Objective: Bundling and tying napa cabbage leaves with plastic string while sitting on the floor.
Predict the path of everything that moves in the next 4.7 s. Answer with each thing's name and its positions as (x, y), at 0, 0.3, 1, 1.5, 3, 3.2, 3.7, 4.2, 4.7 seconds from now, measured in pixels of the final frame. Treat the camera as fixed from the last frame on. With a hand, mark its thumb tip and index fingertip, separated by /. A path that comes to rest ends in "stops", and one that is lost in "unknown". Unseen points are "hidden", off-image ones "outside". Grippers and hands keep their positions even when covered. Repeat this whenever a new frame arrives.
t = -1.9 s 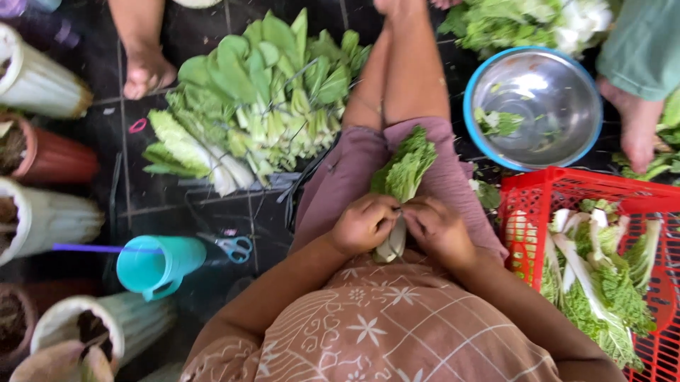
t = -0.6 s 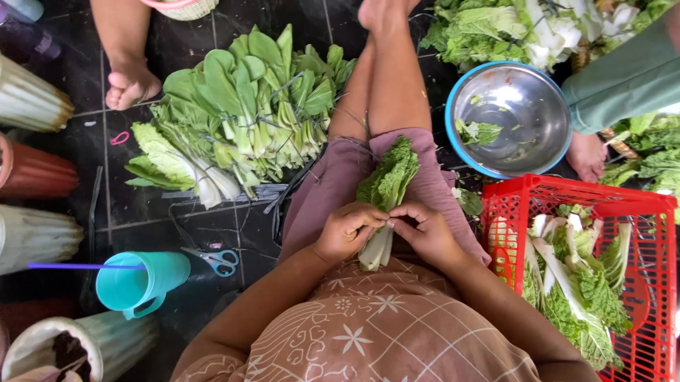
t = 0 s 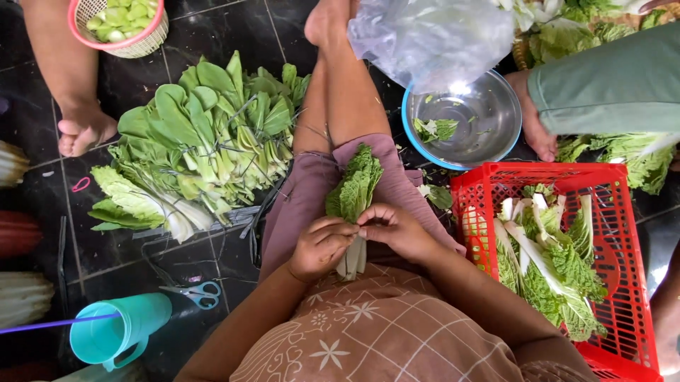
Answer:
thin grey plastic string: (356, 230) (357, 228) (365, 222) (370, 222) (366, 221) (366, 219) (356, 219) stops
left hand: (354, 239)/(351, 239) (354, 237)/(357, 235) (357, 248)/(350, 247) (360, 232)/(353, 229) (357, 220)/(349, 206) (366, 224)/(362, 219) (357, 220)/(354, 217) (347, 211)/(347, 214) (354, 227)/(349, 215)
right hand: (356, 231)/(357, 221) (361, 225)/(361, 218) (378, 210)/(377, 203) (377, 218)/(369, 213) (379, 216)/(385, 210) (374, 220)/(376, 209) (358, 226)/(358, 211) (356, 224)/(355, 221) (358, 226)/(359, 221)

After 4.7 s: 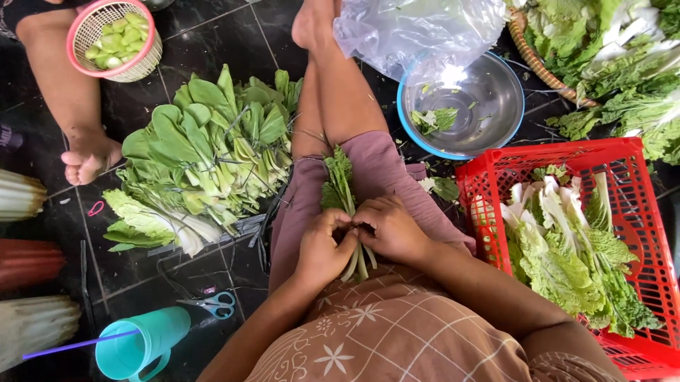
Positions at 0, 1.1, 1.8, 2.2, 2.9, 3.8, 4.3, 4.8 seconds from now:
napa cabbage bundle with dark green leaves: (345, 210) (346, 213) (346, 210) (213, 156) (164, 192) stops
left hand: (354, 231)/(347, 220) (343, 227)/(341, 205) (370, 243)/(339, 229) (267, 211)/(239, 197) (265, 206)/(238, 188) (329, 221)/(314, 191) (328, 220)/(312, 191) (385, 219)/(394, 215)
right hand: (358, 229)/(358, 225) (356, 226)/(355, 226) (376, 208)/(366, 199) (389, 192)/(386, 185) (455, 173)/(448, 170) (450, 188)/(457, 178) (413, 171)/(408, 166) (418, 166)/(415, 165)

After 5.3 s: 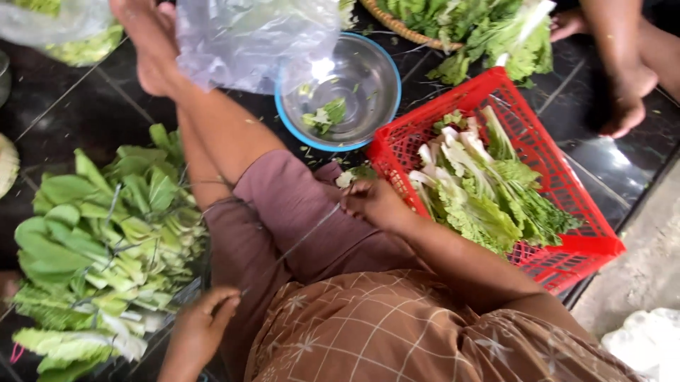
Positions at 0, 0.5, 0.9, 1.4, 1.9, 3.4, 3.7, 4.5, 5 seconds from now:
napa cabbage bundle with broad light green leaves: (487, 178) (484, 177) (483, 177) (496, 171) (490, 143) (208, 225) (202, 208) (244, 245) (256, 241)
thin grey plastic string: (309, 235) (299, 238) (299, 238) (299, 238) (299, 238) (299, 238) (290, 249) (264, 280) (257, 271)
left hand: (234, 303)/(236, 295) (224, 303)/(212, 280) (237, 300)/(229, 277) (240, 305)/(231, 281) (264, 273)/(249, 243) (183, 262)/(167, 241) (253, 277)/(235, 295) (244, 287)/(243, 282) (241, 281)/(240, 275)
right hand: (343, 204)/(342, 205) (449, 164)/(478, 149) (459, 164)/(479, 142) (479, 146)/(496, 147) (463, 134)/(475, 138) (206, 225)/(190, 206) (240, 273)/(218, 299) (290, 289)/(279, 292) (281, 231)/(268, 224)

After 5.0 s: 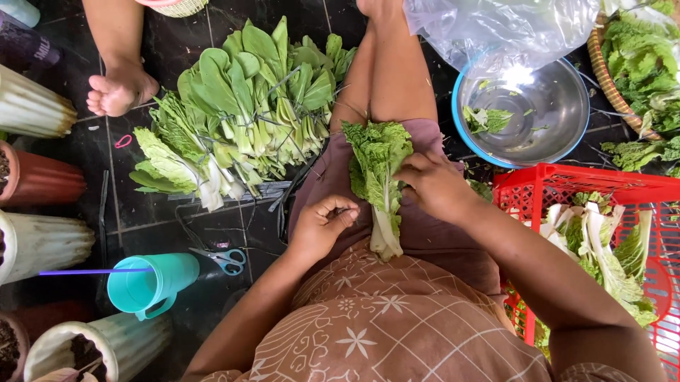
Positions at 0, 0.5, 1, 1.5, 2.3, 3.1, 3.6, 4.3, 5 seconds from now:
thin grey plastic string: (363, 210) (363, 208) (363, 208) (371, 213) (390, 201) (387, 206) (389, 209) (394, 206) (386, 213)
left hand: (357, 210)/(356, 204) (353, 206)/(355, 202) (349, 207)/(352, 205) (359, 202)/(362, 199) (390, 201)/(391, 200) (388, 209)/(382, 207) (390, 209)/(389, 209) (382, 214)/(379, 217) (394, 222)/(388, 214)
right hand: (402, 192)/(397, 178) (403, 191)/(405, 190) (408, 190)/(413, 195) (419, 204)/(421, 203) (397, 201)/(393, 198) (394, 208)/(395, 204) (397, 211)/(397, 206) (416, 204)/(415, 200) (388, 216)/(384, 212)

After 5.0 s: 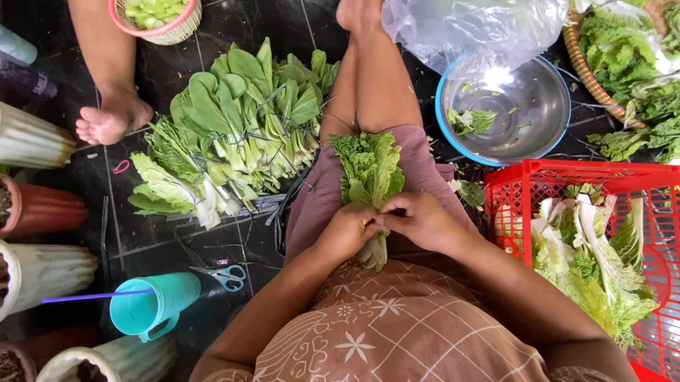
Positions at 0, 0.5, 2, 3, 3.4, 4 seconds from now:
napa cabbage bundle with broad light green leaves: (370, 194) (369, 193) (371, 193) (271, 159) (172, 171) (168, 171)
left hand: (385, 226)/(380, 218) (377, 208)/(371, 223) (367, 225)/(366, 224) (290, 198)/(261, 175) (211, 190)/(186, 181) (311, 183)/(285, 158)
right hand: (378, 220)/(374, 216) (375, 220)/(377, 208) (396, 217)/(397, 217) (453, 194)/(451, 185) (439, 201)/(437, 187) (499, 135)/(500, 128)

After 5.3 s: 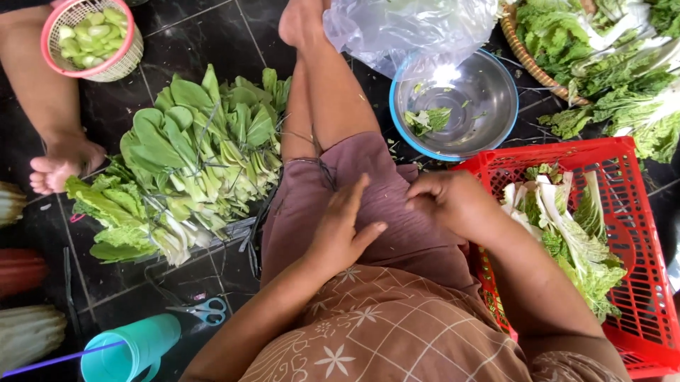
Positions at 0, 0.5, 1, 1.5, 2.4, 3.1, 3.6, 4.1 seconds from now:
loose bunch of napa cabbage leaves: (552, 233) (552, 233) (552, 233) (552, 233) (570, 234) (655, 221) (569, 243) (630, 212)
thin grey plastic string: (323, 170) (323, 170) (316, 164) (397, 184) hidden hidden hidden hidden
left hand: (385, 226)/(367, 177) (355, 229)/(354, 227) (326, 219)/(322, 203) (339, 241)/(344, 231) (303, 257)/(297, 228) (314, 257)/(311, 232) (317, 259)/(315, 234) (327, 254)/(327, 231)
right hand: (412, 203)/(401, 197) (463, 171)/(462, 170) (322, 186)/(327, 184) (391, 192)/(389, 193) (554, 207)/(561, 216) (640, 188)/(635, 199) (508, 225)/(515, 218) (618, 169)/(618, 170)

